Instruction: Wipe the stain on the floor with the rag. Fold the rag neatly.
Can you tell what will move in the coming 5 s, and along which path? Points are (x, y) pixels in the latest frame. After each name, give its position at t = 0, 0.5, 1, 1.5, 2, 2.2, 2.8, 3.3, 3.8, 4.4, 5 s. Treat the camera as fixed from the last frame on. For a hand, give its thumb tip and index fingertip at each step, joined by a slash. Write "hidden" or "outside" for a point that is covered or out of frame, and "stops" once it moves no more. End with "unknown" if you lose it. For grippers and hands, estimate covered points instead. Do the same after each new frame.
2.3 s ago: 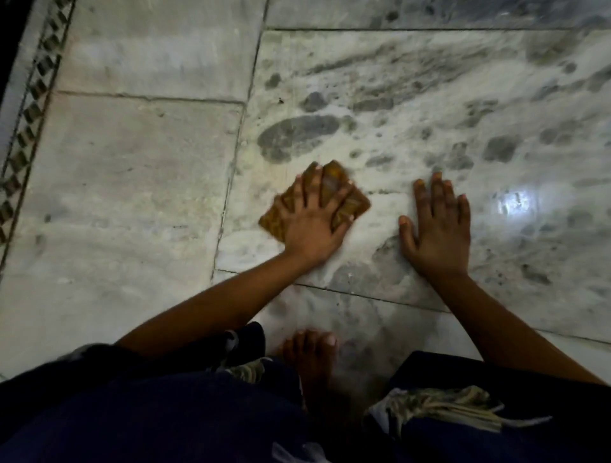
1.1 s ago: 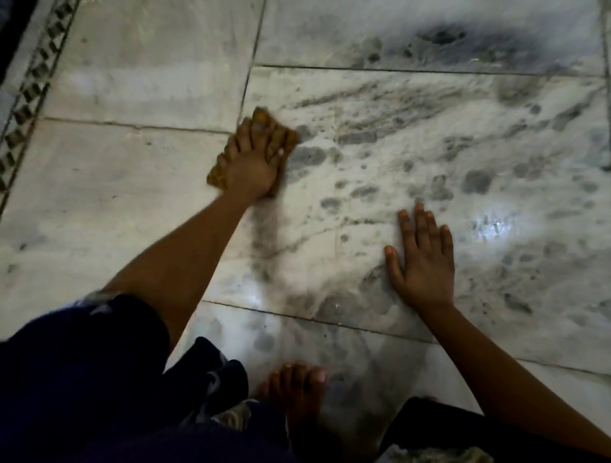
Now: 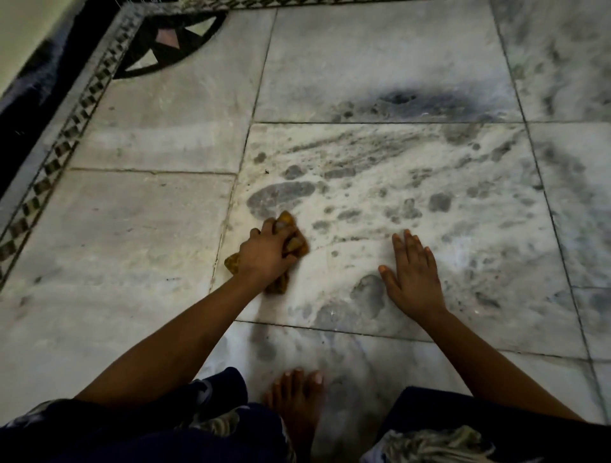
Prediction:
mustard-brown patterned rag: (270, 253) (300, 234) (332, 184) (359, 100) hidden hidden hidden hidden hidden hidden hidden
left hand: (294, 254)/(291, 224) (307, 207)/(314, 212) (342, 160)/(344, 164) (368, 56)/(358, 68) unknown
right hand: (382, 263)/(397, 236) (394, 224)/(408, 197) (406, 183)/(411, 165) (450, 68)/(448, 63) unknown

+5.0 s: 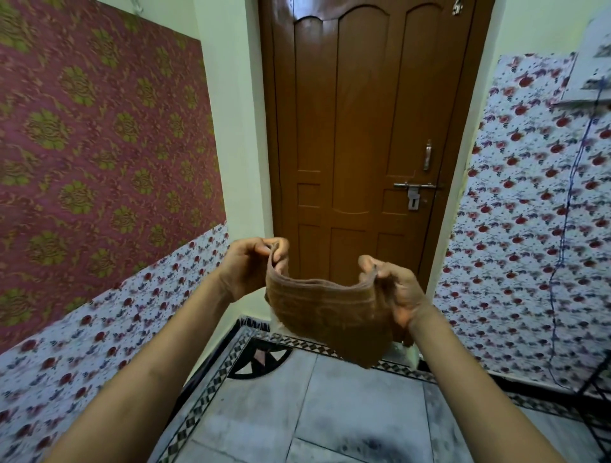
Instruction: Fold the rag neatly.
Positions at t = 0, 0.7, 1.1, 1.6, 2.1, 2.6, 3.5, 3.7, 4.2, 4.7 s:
mustard-brown patterned rag: (333, 314) (323, 298) (321, 339) (322, 307) (300, 277) (306, 325) (319, 315) (319, 328) (318, 375) (345, 381)
left hand: (277, 251)/(282, 257) (320, 252)/(318, 235) (329, 266)/(330, 260) (342, 251)/(343, 250) (295, 195)/(290, 200) (261, 271)/(263, 275) (295, 304)/(299, 309) (293, 316)/(301, 317) (291, 351)/(297, 360) (318, 373)/(326, 363)
right hand: (368, 272)/(367, 272) (326, 259)/(326, 253) (334, 269)/(333, 267) (333, 274)/(338, 253) (322, 329)/(319, 324) (348, 300)/(346, 303) (352, 299)/(351, 307) (338, 318)/(336, 319) (337, 362)/(336, 362) (367, 372)/(364, 373)

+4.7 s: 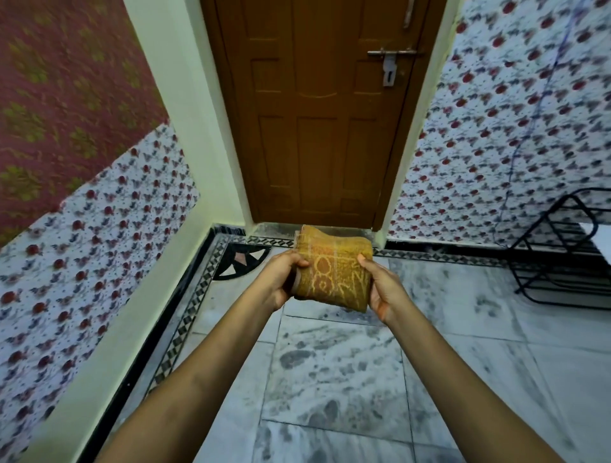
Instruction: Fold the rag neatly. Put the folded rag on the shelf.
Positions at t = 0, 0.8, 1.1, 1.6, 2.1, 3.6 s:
mustard-brown patterned rag: (332, 269) (594, 271) outside outside outside outside
left hand: (305, 266)/(312, 257) (575, 275)/(575, 260) outside outside outside outside
right hand: (353, 258)/(349, 260) outside/(601, 255) outside outside outside outside

